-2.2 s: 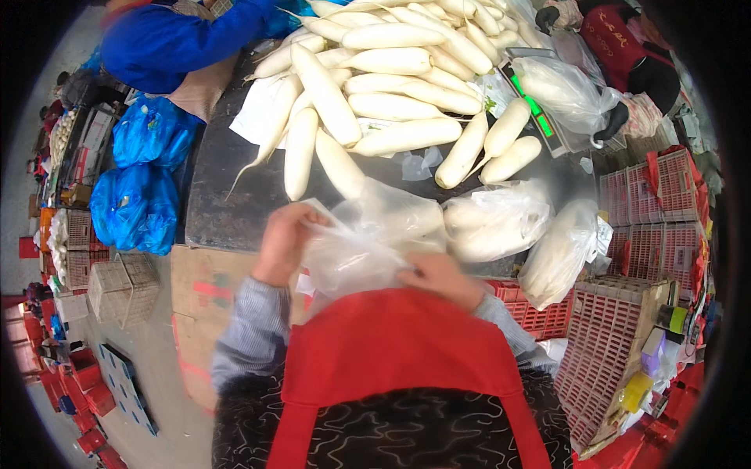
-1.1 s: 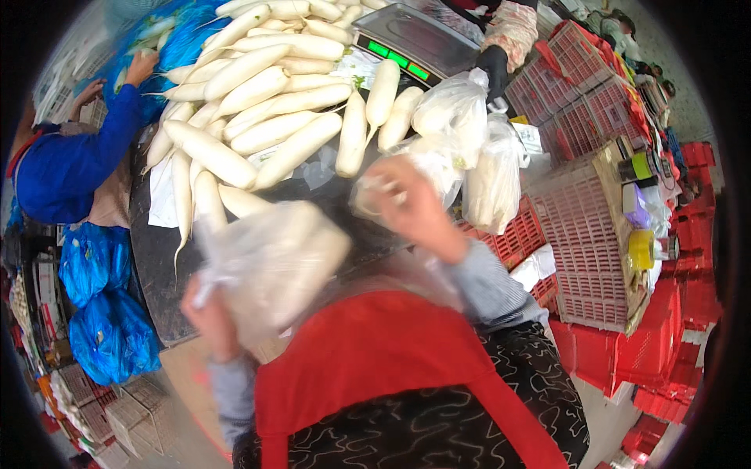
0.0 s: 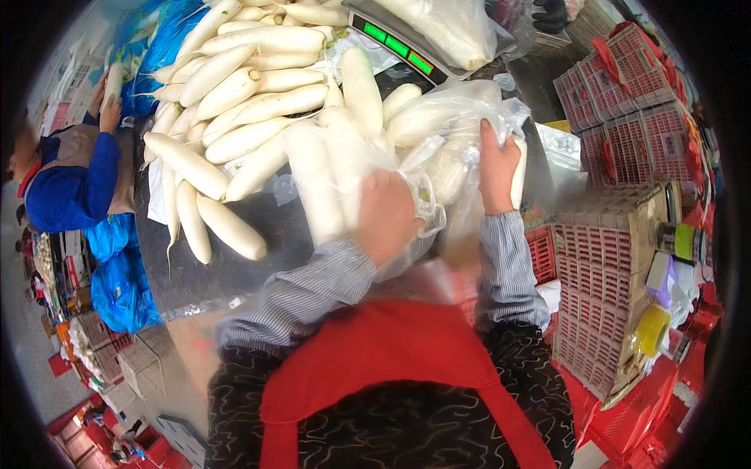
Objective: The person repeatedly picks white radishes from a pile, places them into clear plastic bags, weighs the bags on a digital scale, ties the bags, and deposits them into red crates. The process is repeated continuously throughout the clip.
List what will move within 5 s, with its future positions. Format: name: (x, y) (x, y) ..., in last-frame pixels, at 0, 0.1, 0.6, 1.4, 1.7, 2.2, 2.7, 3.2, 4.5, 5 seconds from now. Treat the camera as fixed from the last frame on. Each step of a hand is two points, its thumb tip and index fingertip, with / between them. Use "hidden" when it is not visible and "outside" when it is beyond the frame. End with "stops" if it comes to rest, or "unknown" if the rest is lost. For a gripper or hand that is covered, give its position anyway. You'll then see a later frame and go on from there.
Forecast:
clear bag of white radishes: (334, 182) (329, 178) (253, 260) (237, 388) (242, 388) hidden hidden hidden hidden hidden
clear bag of white radishes: (428, 193) (418, 198) (315, 302) (266, 402) (269, 409) hidden hidden hidden hidden hidden
clear bag of white radishes: (472, 193) (470, 194) (392, 275) (216, 378) (210, 375) hidden hidden hidden hidden (210, 372)
clear bag of white radishes: (446, 117) (443, 117) (391, 169) (208, 359) (206, 349) hidden hidden hidden hidden (219, 342)
stack of flat plastic bags: (561, 158) (561, 158) (561, 158) (561, 158) (561, 158) (561, 158) (543, 163) (541, 165) (398, 204) (412, 207)
left hand: (415, 218)/(395, 197) (401, 210)/(386, 197) (261, 301)/(258, 289) (251, 404)/(248, 403) (237, 405)/(226, 408) (371, 225)/(368, 204) (387, 159)/(387, 158) (392, 170)/(392, 170) (329, 223)/(313, 210) (368, 217)/(355, 198)
right hand: (484, 126)/(483, 129) (490, 129)/(489, 125) (484, 218)/(492, 173) (217, 367)/(213, 362) (229, 362)/(222, 357) (558, 164)/(554, 159) (552, 174)/(569, 190) (554, 177)/(558, 188) (437, 202)/(480, 183) (448, 197)/(462, 186)

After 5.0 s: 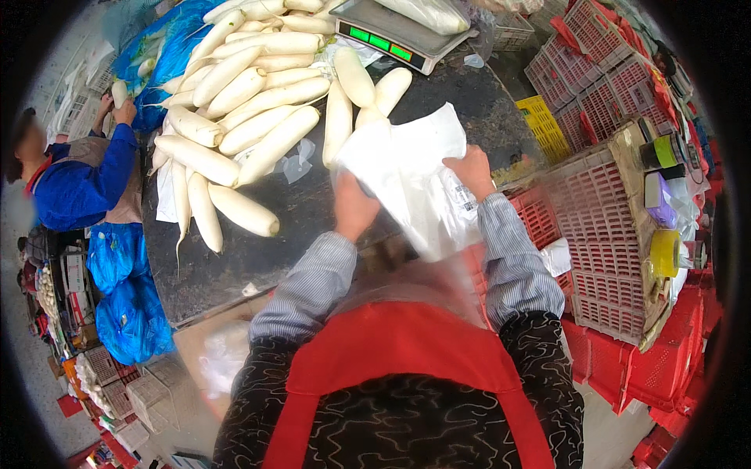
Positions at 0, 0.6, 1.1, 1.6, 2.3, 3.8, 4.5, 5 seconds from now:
stack of flat plastic bags: (413, 176) (435, 160) (413, 205) (400, 189) (403, 190) (385, 175) (393, 165) (393, 165)
small white plastic scrap: hidden hidden hidden hidden hidden hidden (239, 123) (190, 211)
left hand: (374, 187)/(360, 171) (340, 199)/(347, 191) (363, 243)/(347, 233) (351, 248)/(361, 243) (315, 316)/(315, 319) (336, 162)/(348, 148) (243, 124)/(243, 125) (144, 189)/(138, 188)
right hand: (444, 163)/(454, 154) (500, 120)/(497, 110) (452, 168)/(462, 160) (441, 139)/(450, 141) (432, 123)/(441, 122) (422, 133)/(441, 131) (397, 170)/(401, 158) (419, 138)/(420, 142)

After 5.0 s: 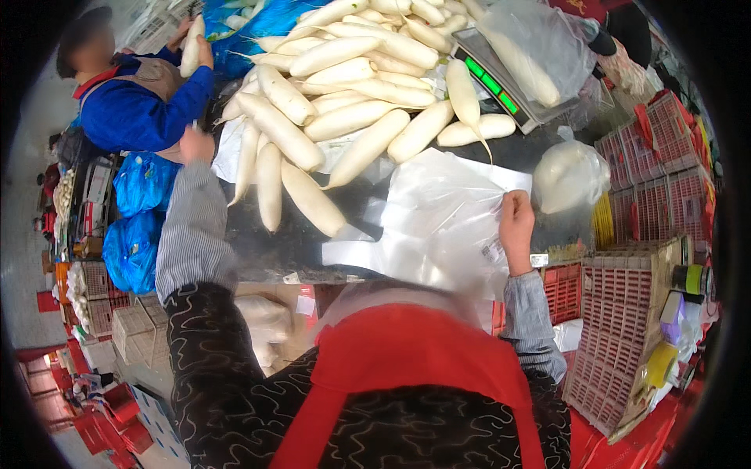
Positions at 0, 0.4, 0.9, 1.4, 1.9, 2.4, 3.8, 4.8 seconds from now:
clear plastic bag: (452, 211) (416, 230) (324, 212) (339, 221) (293, 260) (238, 264) (221, 266) (199, 264)
long white radish: (279, 129) (279, 129) (279, 129) (279, 129) (279, 129) (276, 118) (226, 258) (232, 253)
white radish: (270, 186) (270, 186) (270, 186) (270, 186) (270, 186) (270, 186) (270, 186) (238, 265)
small white plastic scrap: (257, 182) (219, 213) stops
left hand: (206, 136)/(200, 133) (387, 214)/(366, 153) (275, 205)/(303, 188) (332, 251)/(326, 258) (269, 266)/(258, 250) (220, 290)/(214, 279) (162, 266)/(173, 261) (133, 261)/(148, 238)
right hand: (505, 196)/(504, 199) (415, 167)/(413, 165) (366, 207)/(351, 220) (326, 253)/(333, 245) (308, 246)/(328, 240) (291, 154)/(321, 136) (278, 141)/(269, 121) (227, 274)/(240, 256)

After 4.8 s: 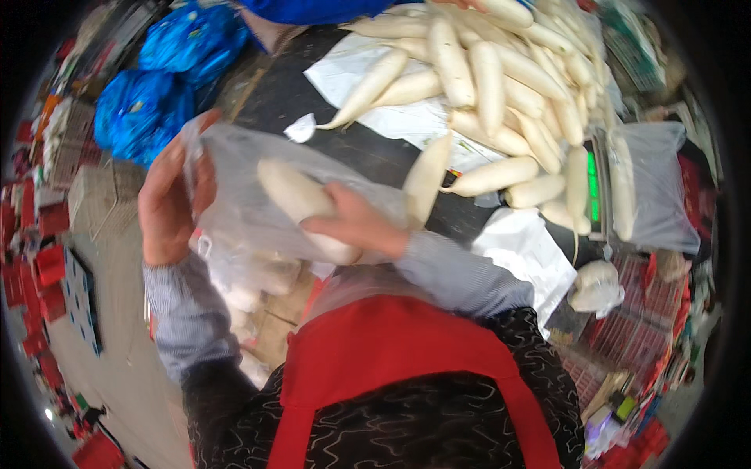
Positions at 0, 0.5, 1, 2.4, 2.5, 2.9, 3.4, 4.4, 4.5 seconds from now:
clear plastic bag: (287, 199) (352, 197) (352, 180) (554, 146) (640, 179) (659, 203) (643, 217) (657, 258) (656, 270)
long white radish: (346, 210) (355, 211) (361, 188) hidden hidden hidden hidden hidden hidden
white radish: (307, 209) (440, 132) (454, 131) stops
left hand: (178, 144)/(213, 115) (247, 96)/(257, 70) (296, 96)/(299, 75) unknown
right hand: (304, 221)/(316, 199) (436, 149)/(450, 140) (576, 180)/(579, 185) (642, 251)/(644, 230) (680, 241)/(687, 221) (683, 257)/(684, 251) (646, 273)/(651, 270) (699, 319)/(695, 309) (696, 325)/(691, 318)

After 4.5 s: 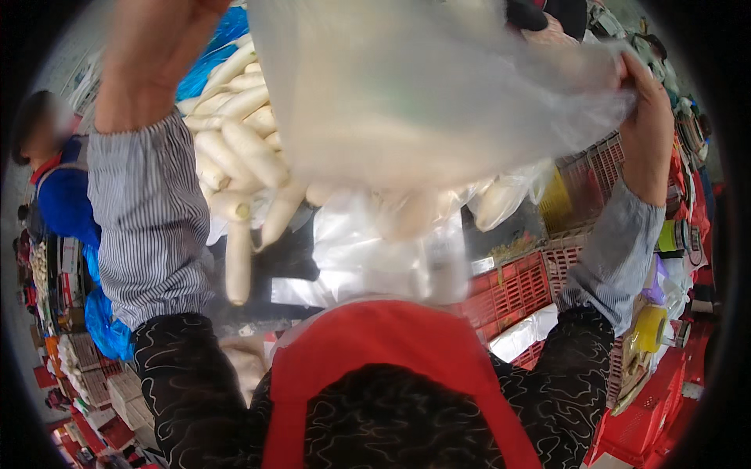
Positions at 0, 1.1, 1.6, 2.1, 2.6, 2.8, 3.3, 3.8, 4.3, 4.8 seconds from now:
clear bag of white radishes: (209, 391) (209, 391) (209, 391) (209, 391) (209, 391) (209, 391) (209, 391) (209, 391) (209, 391) (231, 398)
clear bag of white radishes: (227, 367) (227, 367) (227, 367) (227, 367) (227, 367) (227, 367) (227, 367) (227, 367) (227, 367) (211, 378)
clear plastic bag: (417, 100) (329, 284) (333, 286) (347, 287) (388, 283) (388, 281) (384, 290) (393, 292) (279, 338) (250, 386)
clear bag of white radishes: (510, 193) (510, 193) (510, 193) (510, 193) (510, 193) (504, 183) (479, 148) (350, 183) (175, 244) (156, 352)
clear bag of white radishes: (420, 209) (420, 209) (420, 209) (416, 182) (354, 225) (360, 217) (355, 228) (318, 246) (210, 288) (204, 376)
left hand: outside (285, 218)/(296, 215) (273, 236)/(273, 230) (341, 295)/(342, 287) (363, 259)/(364, 247) (356, 252)/(360, 242) (379, 288)/(375, 271) (378, 244)/(373, 234) (199, 354)/(170, 376) (227, 379)/(226, 379)
right hand: (619, 57)/(603, 60) (390, 307)/(381, 299) (379, 302)/(367, 283) (438, 142)/(435, 128) (500, 188)/(485, 166) (533, 184)/(527, 166) (514, 130)/(517, 109) (406, 224)/(402, 199) (244, 270)/(236, 244) (191, 351)/(175, 336)

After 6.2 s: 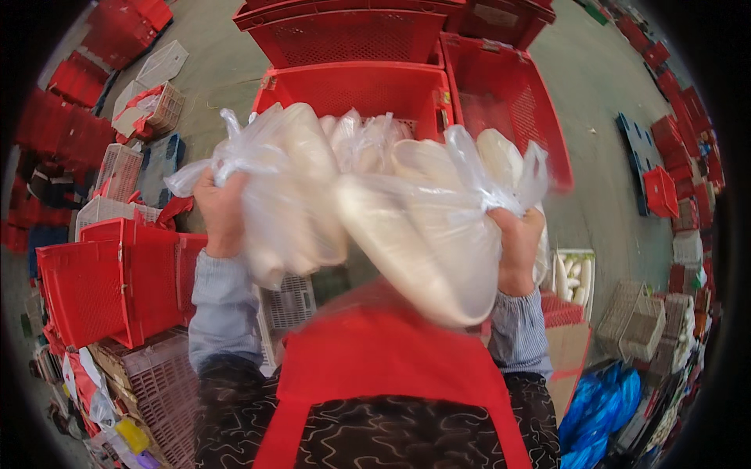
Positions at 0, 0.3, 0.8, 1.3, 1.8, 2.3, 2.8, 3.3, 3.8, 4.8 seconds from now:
clear bag of white radishes: (264, 211) (278, 128) (303, 148) (311, 111) (311, 111) (311, 111) (311, 111) hidden hidden hidden
clear bag of white radishes: (307, 182) (310, 119) (328, 150) (323, 110) hidden hidden hidden hidden hidden hidden
clear plastic bag: (417, 246) (385, 142) (370, 137) (350, 125) (314, 107) (320, 107) (334, 109) (341, 146) (357, 145) hidden
clear bag of white radishes: (510, 188) (475, 119) (416, 119) (398, 91) (387, 112) (394, 135) (394, 135) (394, 135) (394, 135) hidden
clear bag of white radishes: (440, 182) (419, 110) (383, 122) (357, 105) (362, 119) (368, 154) (375, 144) (390, 172) (400, 161) hidden
left hand: (242, 174)/(243, 161) (264, 113)/(265, 106) (296, 162)/(293, 158) (326, 125)/(336, 128) (290, 102)/(296, 107) (328, 115)/(324, 95) (329, 116)/(338, 100) (350, 162)/(360, 143) (334, 136)/(349, 124) (469, 457)/(476, 460)
right hand: (493, 210)/(493, 193) (425, 123)/(428, 125) (393, 122)/(395, 124) (359, 97)/(362, 98) (389, 88)/(398, 90) (342, 157)/(364, 154) (399, 148)/(395, 143) (385, 185)/(400, 173) (389, 209)/(399, 202) outside

